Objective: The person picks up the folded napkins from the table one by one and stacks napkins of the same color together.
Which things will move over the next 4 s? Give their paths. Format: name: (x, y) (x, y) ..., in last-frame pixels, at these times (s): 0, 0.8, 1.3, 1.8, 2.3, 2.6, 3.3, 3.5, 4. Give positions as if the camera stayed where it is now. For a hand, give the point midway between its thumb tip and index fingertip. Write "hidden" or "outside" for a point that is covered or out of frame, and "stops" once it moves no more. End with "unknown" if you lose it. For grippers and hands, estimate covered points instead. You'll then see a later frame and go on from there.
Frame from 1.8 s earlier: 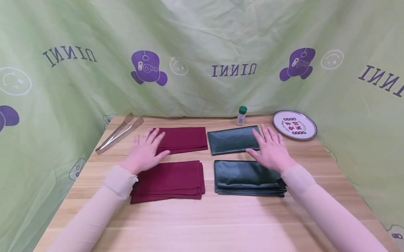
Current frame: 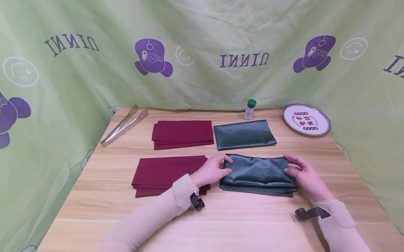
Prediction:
dark green folded napkin: (258, 174) (254, 151) (247, 136) (245, 130) stops
left hand: (232, 168) (226, 147) (221, 134) (221, 128) (217, 133) (209, 141) (166, 150) (149, 156) (139, 165)
right hand: (285, 162) (282, 139) (274, 122) (271, 117) (271, 119) (272, 121) (226, 147) (215, 158) (201, 170)

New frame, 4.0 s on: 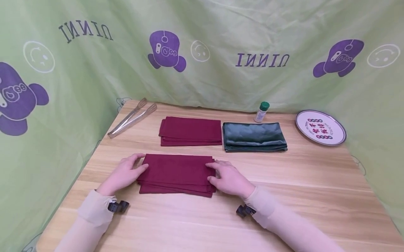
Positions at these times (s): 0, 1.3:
burgundy folded napkin: (177, 174) (184, 151)
left hand: (145, 161) (153, 142)
right hand: (207, 172) (215, 146)

